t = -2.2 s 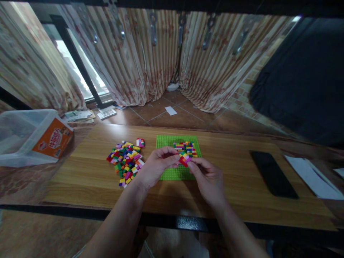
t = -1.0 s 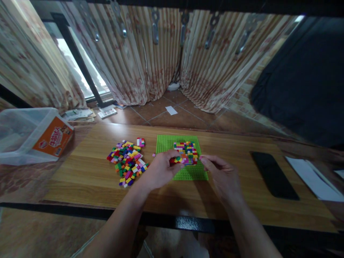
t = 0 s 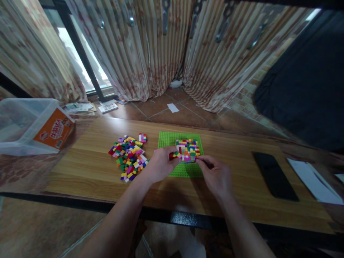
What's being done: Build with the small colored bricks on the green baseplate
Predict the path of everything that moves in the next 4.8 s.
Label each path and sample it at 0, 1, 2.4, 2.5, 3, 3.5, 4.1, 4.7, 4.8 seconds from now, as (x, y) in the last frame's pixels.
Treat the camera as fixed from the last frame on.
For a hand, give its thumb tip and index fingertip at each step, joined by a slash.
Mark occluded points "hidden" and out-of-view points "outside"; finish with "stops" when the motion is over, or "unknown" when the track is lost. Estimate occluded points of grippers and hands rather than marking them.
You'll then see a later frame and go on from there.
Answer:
bunch of small colored bricks: (175, 155) (175, 156) (183, 160) (183, 159) (185, 162) (179, 157) stops
left hand: (179, 160)/(179, 163) (180, 160)/(179, 164) (189, 165)/(186, 167) (189, 164)/(185, 167) (193, 167)/(190, 168) (187, 162)/(181, 165) stops
right hand: (197, 159)/(195, 160) (197, 157)/(199, 160) (188, 162)/(187, 162) (188, 162)/(187, 162) (190, 163)/(188, 165) (203, 158)/(203, 158) (198, 159)/(199, 159) stops

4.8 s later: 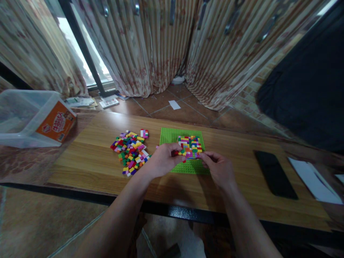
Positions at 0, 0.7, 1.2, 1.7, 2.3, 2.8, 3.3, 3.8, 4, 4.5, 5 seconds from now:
bunch of small colored bricks: (180, 153) (182, 154) (186, 157) (188, 158) (180, 153) (178, 152) (177, 152) (179, 153) (179, 154) (184, 156) (189, 161)
left hand: (186, 159)/(181, 161) (187, 159)/(182, 162) (192, 163)/(188, 165) (194, 159)/(191, 163) (187, 153)/(184, 158) (185, 152)/(182, 157) (184, 153)/(181, 157) (185, 154)/(183, 158) (186, 155)/(184, 158) (189, 159)/(189, 162) (193, 163)/(194, 166)
right hand: (199, 153)/(199, 155) (201, 152)/(199, 156) (191, 157)/(190, 157) (193, 159)/(190, 161) (208, 153)/(207, 154) (200, 153)/(199, 156) (199, 152)/(198, 158) (199, 152)/(198, 159) (198, 151)/(198, 157) (194, 158)/(192, 156) (196, 161)/(195, 162)

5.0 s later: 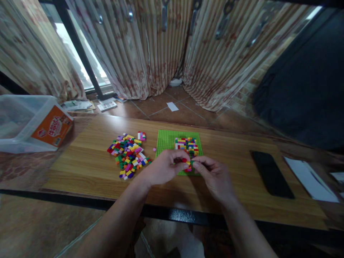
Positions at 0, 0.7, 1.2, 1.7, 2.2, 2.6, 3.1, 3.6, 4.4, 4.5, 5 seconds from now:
bunch of small colored bricks: (186, 163) (175, 153) (175, 153) (175, 153) (176, 153) (180, 153) (183, 154) (181, 155) (175, 151) stops
left hand: (190, 165)/(190, 168) (181, 154)/(180, 157) (180, 155)/(179, 158) (180, 156)/(180, 158) (182, 156)/(182, 158) (183, 156)/(183, 151) (189, 160)/(187, 160) (187, 159)/(186, 162) (180, 155)/(178, 157) stops
right hand: (193, 163)/(191, 164) (200, 155)/(198, 155) (199, 154)/(198, 154) (198, 151)/(198, 153) (196, 151)/(197, 153) (199, 151)/(197, 154) (189, 160)/(186, 160) (196, 158)/(195, 158) (194, 154)/(193, 154) stops

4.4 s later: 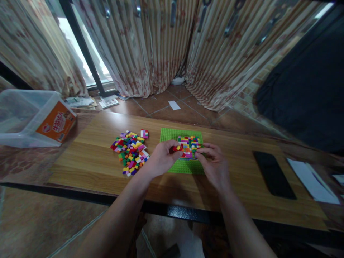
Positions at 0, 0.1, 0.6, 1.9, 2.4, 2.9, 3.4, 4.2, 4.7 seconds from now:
bunch of small colored bricks: (178, 149) (178, 149) (179, 149) (185, 153) (179, 150) (179, 150) (178, 150) (182, 152) (186, 154)
left hand: (183, 153)/(181, 155) (183, 153)/(181, 155) (184, 154)/(181, 156) (189, 156)/(187, 159) (184, 153)/(182, 156) (183, 154)/(183, 156) (182, 154)/(182, 155) (185, 157)/(186, 157) (191, 159)/(189, 158)
right hand: (196, 152)/(196, 153) (196, 153)/(196, 152) (195, 152)/(198, 151) (197, 156)/(195, 157) (195, 154)/(193, 154) (195, 153)/(196, 152) (196, 150)/(197, 149) (198, 149)/(197, 150) (189, 156)/(187, 158)

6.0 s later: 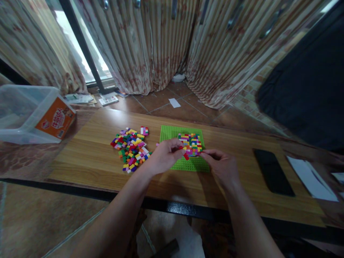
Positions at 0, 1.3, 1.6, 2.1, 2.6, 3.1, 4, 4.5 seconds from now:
bunch of small colored bricks: (183, 152) (185, 154) (186, 156) (192, 158) (189, 164) (191, 170) (185, 151) (188, 152)
left hand: (187, 152)/(185, 156) (188, 154)/(185, 158) (189, 155)/(188, 156) (196, 161)/(195, 156) (193, 165)/(195, 160) (194, 170)/(201, 158) (184, 152)/(186, 152) (188, 153)/(191, 151)
right hand: (200, 153)/(201, 153) (201, 153)/(198, 156) (206, 152)/(204, 154) (193, 157)/(192, 158) (207, 151)/(203, 150) (198, 152)/(198, 152) (201, 149)/(203, 148) (205, 146)/(202, 148)

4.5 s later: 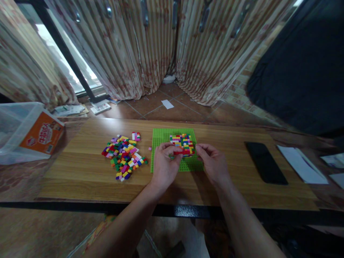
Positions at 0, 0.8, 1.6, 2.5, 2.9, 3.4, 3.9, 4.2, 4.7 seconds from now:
green baseplate with brick structure: (175, 149) (175, 149) (177, 148) (194, 162) (191, 165) (179, 165) stops
bunch of small colored bricks: (181, 153) (180, 152) (192, 162) stops
small pink brick: (149, 148) (149, 148) (149, 148) (149, 148) (149, 148) hidden hidden hidden (182, 149)
left hand: (180, 154)/(183, 152) (180, 153)/(183, 152) (173, 141)/(173, 130) (182, 166)/(185, 149) (176, 170)/(182, 154) (158, 157)/(165, 149) (148, 151)/(153, 151) (149, 147)/(155, 150) (180, 151)/(184, 152)
right hand: (196, 146)/(194, 148) (187, 149)/(189, 147) (190, 166)/(192, 176) (209, 156)/(203, 156) (206, 157)/(201, 160) (194, 156)/(190, 158) (195, 155)/(191, 156) stops

